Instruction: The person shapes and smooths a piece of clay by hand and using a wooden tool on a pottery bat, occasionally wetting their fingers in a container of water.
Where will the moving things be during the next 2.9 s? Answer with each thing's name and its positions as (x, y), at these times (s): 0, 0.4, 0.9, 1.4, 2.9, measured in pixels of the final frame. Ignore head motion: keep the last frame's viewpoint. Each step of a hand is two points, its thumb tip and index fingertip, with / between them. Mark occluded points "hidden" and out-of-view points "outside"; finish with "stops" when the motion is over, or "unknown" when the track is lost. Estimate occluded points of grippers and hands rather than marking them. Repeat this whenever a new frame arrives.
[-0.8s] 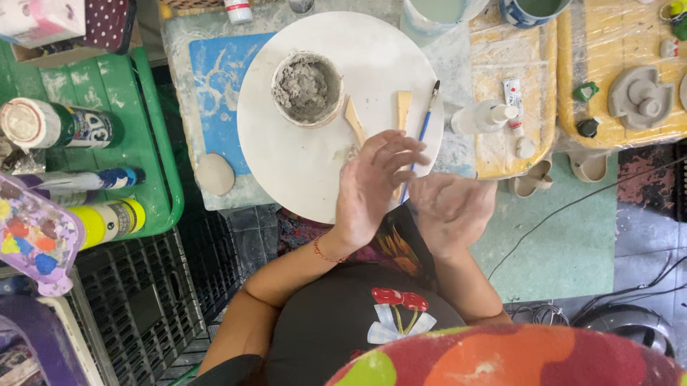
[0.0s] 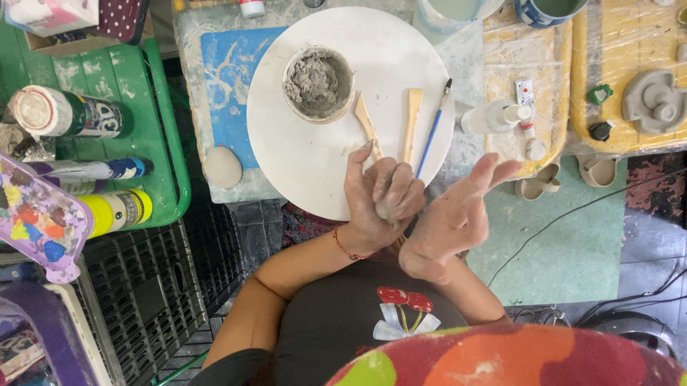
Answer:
lump of gray clay: (388, 199) (374, 185) (404, 185) (436, 200) hidden
left hand: (366, 148)/(374, 196) (350, 135)/(358, 186) (352, 161)/(402, 143) (420, 240)/(386, 182) (344, 160)/(390, 130)
right hand: (449, 262)/(489, 171) (447, 232)/(452, 176) (395, 201)/(439, 154) (450, 212)/(444, 158) (436, 180)/(426, 180)

